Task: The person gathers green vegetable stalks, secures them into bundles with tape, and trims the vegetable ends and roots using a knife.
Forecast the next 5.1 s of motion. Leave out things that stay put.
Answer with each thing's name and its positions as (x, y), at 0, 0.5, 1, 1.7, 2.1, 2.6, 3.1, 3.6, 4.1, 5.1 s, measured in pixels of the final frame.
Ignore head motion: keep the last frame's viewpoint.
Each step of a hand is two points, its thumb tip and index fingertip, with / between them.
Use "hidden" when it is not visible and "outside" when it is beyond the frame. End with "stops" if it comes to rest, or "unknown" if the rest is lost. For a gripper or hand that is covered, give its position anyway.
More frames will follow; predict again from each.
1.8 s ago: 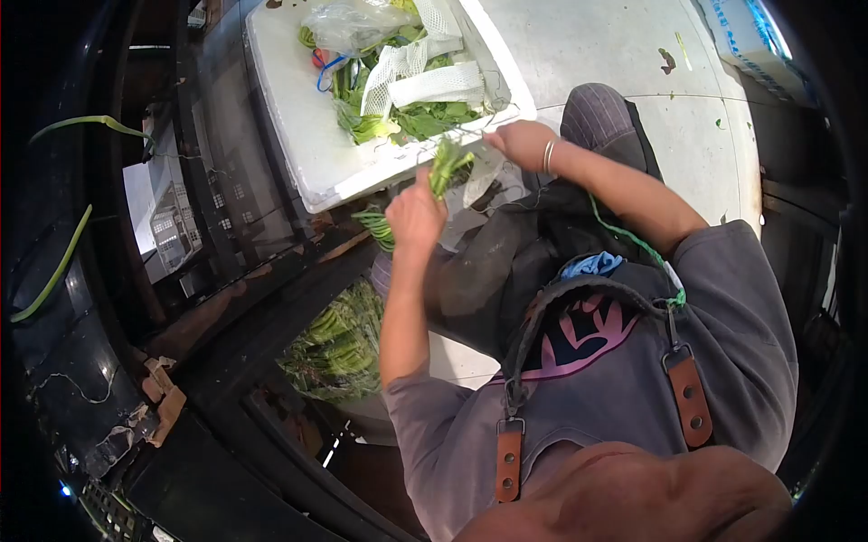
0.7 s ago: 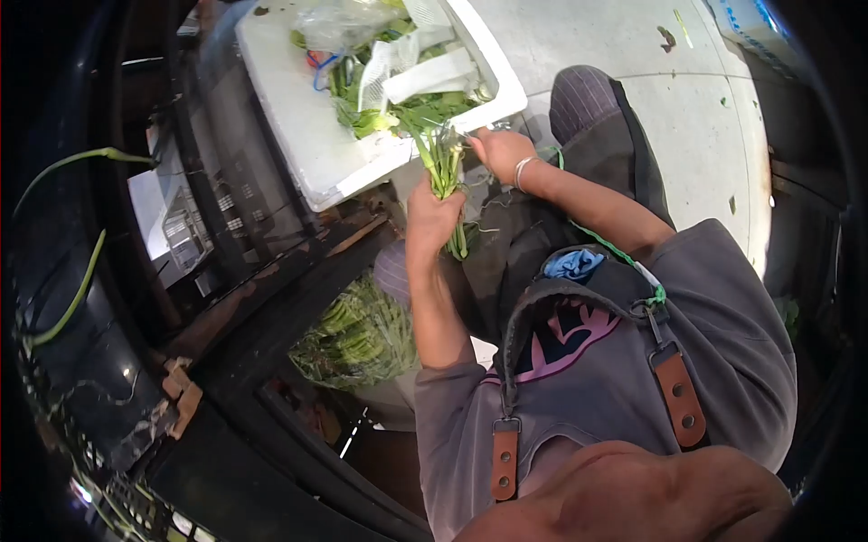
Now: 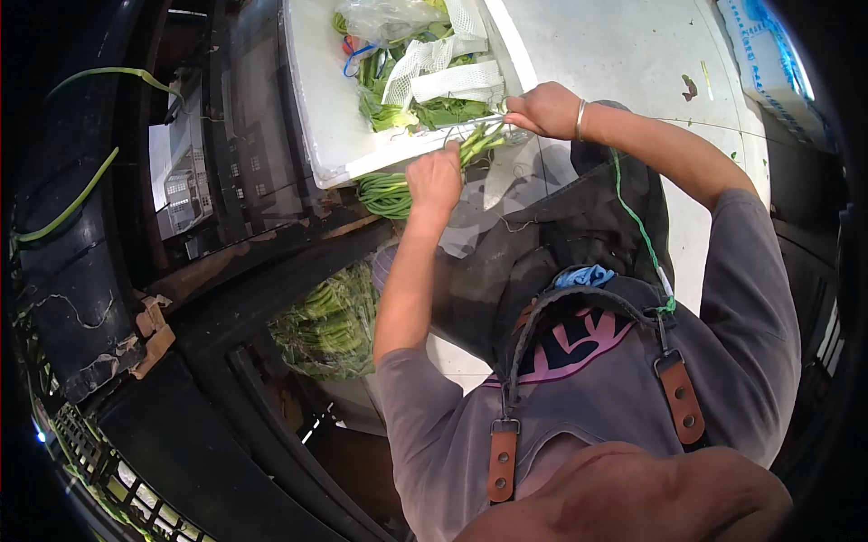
bunch of green garlic scapes: (420, 179) (416, 171) (428, 180) (443, 180) (508, 174) (465, 176) (456, 171) (450, 170) (455, 156) (446, 176)
curved knife with wooden handle: (502, 115) (496, 129) (499, 128) (471, 122) (493, 121) (498, 93) (466, 108) (485, 95) (517, 113) (484, 131)
left hand: (446, 164)/(448, 159) (442, 161)/(448, 147) (457, 170)/(459, 167) (475, 173)/(475, 162) (517, 191)/(499, 156) (455, 167)/(464, 149) (434, 159)/(439, 139) (436, 162)/(442, 150) (449, 143)/(447, 138) (442, 170)/(436, 158)
right hand: (507, 120)/(521, 113) (499, 134)/(523, 138) (502, 137)/(526, 143) (484, 150)/(481, 138) (510, 150)/(511, 151) (497, 116)/(502, 121) (467, 147)/(458, 130) (468, 120)/(472, 120) (532, 102)/(538, 104) (488, 138)/(499, 167)

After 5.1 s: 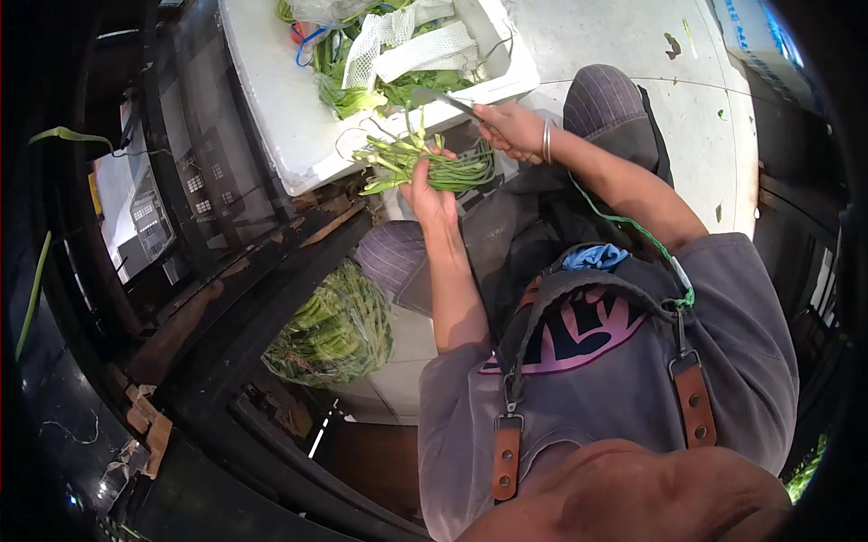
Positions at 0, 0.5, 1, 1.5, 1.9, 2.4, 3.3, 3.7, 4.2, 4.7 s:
bunch of green garlic scapes: (429, 164) (433, 160) (436, 183) (442, 160) (452, 161) (458, 153) (454, 152) (447, 150) (445, 145) (441, 139)
curved knife with wooden handle: (468, 110) (468, 122) (456, 124) (509, 69) (441, 99) (454, 68) (449, 67) (452, 61) (467, 93) (463, 99)
left hand: (424, 158)/(415, 145) (432, 149)/(430, 144) (438, 170)/(439, 167) (440, 141)/(448, 139) (463, 148)/(459, 139) (458, 140)/(459, 129) (446, 131)/(451, 127) (441, 130)/(444, 125) (434, 126)/(441, 126) (426, 115)/(432, 115)
right hand: (473, 116)/(488, 148) (477, 127)/(487, 138) (464, 129)/(481, 136) (494, 91)/(501, 97) (447, 124)/(450, 100) (446, 95)/(467, 91) (431, 96)/(438, 98) (429, 86)/(440, 87) (471, 99)/(490, 99) (470, 104)/(484, 101)

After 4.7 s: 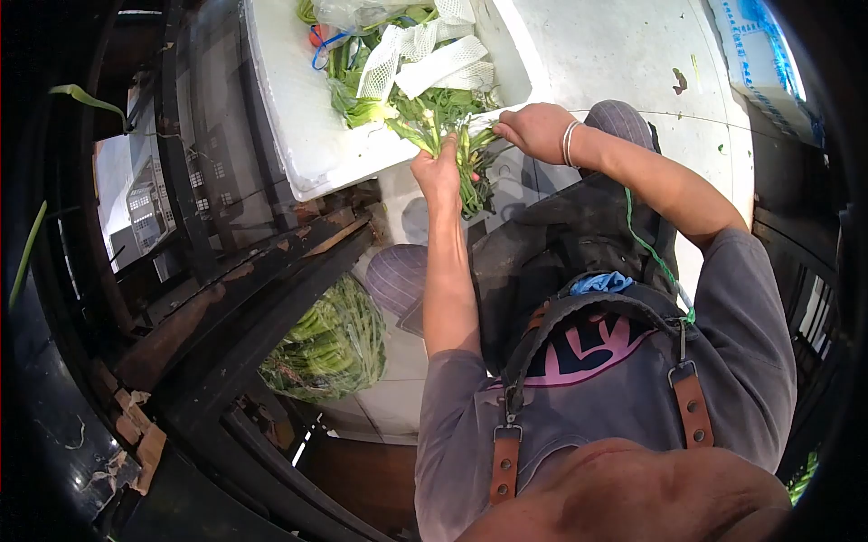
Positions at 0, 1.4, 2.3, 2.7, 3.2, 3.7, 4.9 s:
bunch of green garlic scapes: (461, 160) (456, 165) (456, 164) (457, 162) (451, 176) (461, 161) (461, 178)
curved knife with wooden handle: (488, 122) (502, 128) (489, 133) (485, 129) (506, 84) (497, 135) (481, 115)
left hand: (449, 134)/(454, 135) (449, 142)/(453, 145) (452, 137)/(456, 139) (451, 137)/(454, 139) (444, 159)/(449, 161) (454, 139)/(455, 138) (435, 151)/(446, 144)
right hand: (496, 127)/(508, 126) (515, 131)/(525, 133) (500, 136)/(515, 138) (487, 135)/(509, 139) (508, 91)/(520, 125) (505, 141)/(512, 142) (488, 135)/(511, 151)

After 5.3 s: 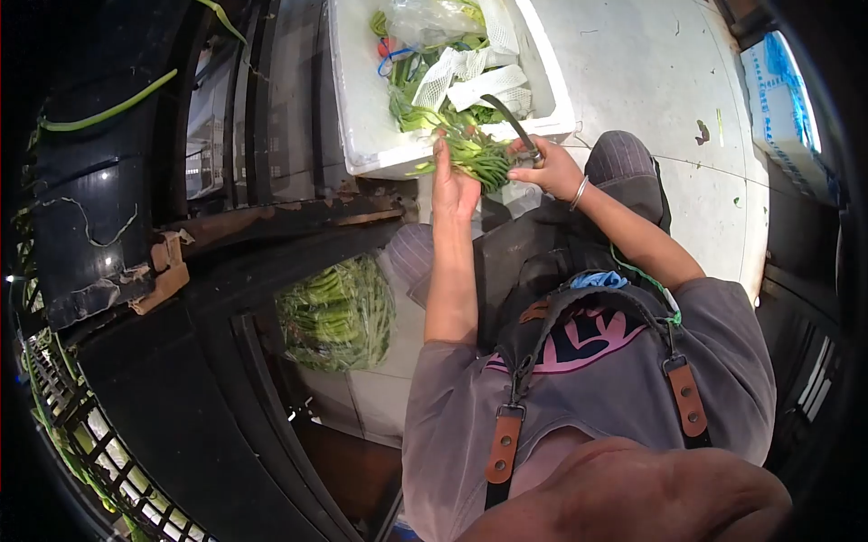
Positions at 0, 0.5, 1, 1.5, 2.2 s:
bunch of green garlic scapes: (471, 153) (464, 161) (443, 156) (415, 151) (415, 151)
curved knife with wooden handle: (523, 135) (522, 125) (514, 111) (495, 114) (535, 101)
left hand: (439, 143)/(445, 126) (426, 157)/(420, 140) (388, 159)/(372, 147) (467, 167)/(453, 151) (487, 137)/(486, 132)
right hand: (513, 173)/(515, 153) (507, 141)/(510, 142) (495, 124)/(497, 120) (475, 123)/(476, 118) (518, 107)/(516, 105)

